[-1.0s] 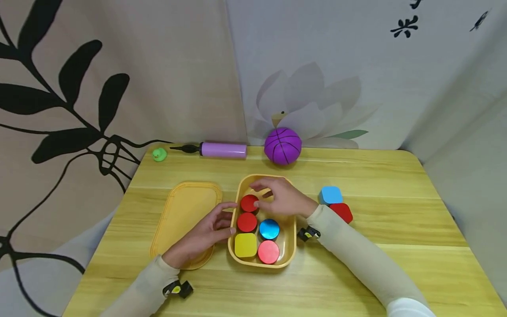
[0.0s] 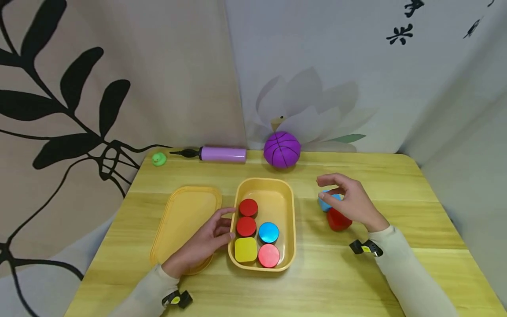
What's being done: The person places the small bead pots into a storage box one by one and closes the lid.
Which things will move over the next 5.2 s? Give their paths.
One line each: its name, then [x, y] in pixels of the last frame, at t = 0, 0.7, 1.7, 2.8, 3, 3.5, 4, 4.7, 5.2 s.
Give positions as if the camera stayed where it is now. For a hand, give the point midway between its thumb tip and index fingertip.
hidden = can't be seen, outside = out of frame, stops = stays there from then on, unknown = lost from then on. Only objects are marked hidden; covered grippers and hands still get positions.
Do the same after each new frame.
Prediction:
square red bead pot: [339, 220] [339, 220] [342, 222] [320, 201] [311, 199] [288, 193] [269, 202] [267, 211] [268, 210]
right hand: [314, 187] [340, 209] [336, 220] [313, 201] [305, 199] [281, 193] [263, 203] [260, 212] [259, 210]

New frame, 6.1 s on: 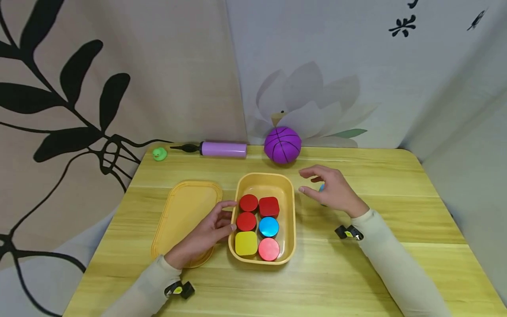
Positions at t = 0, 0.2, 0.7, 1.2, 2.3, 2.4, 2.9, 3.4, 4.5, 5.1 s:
square light blue bead pot: [322, 188] [322, 188] [322, 188] [329, 194] [316, 181] [312, 179] [290, 174] [267, 178] [259, 186] [259, 188]
right hand: [294, 182] [305, 181] [321, 185] [324, 192] [310, 180] [307, 178] [285, 173] [262, 179] [255, 188] [257, 188]

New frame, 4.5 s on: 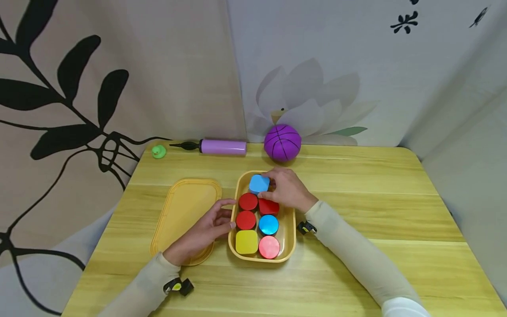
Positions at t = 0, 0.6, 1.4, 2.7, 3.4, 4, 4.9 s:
yellow storage box lid: [186, 218] [186, 218] [186, 218] [186, 218] [187, 222] [178, 227] [172, 222]
left hand: [232, 212] [232, 211] [218, 212] [153, 216] [152, 221] [149, 222] [132, 227]
right hand: [255, 186] [257, 186] [243, 198] [195, 225] [198, 231] [203, 228] [199, 221]

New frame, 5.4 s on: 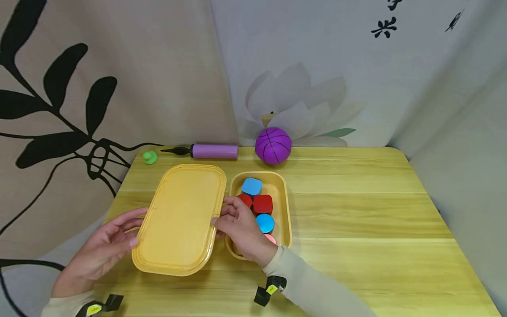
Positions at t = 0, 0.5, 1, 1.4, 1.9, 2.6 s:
yellow storage box lid: [181, 219] [205, 218] [233, 186] [244, 182] [255, 197] [259, 207]
left hand: [139, 224] [164, 219] [191, 213] [199, 194] [210, 182] [220, 186]
right hand: [209, 209] [238, 188] [267, 170] [278, 179] [292, 199] [288, 202]

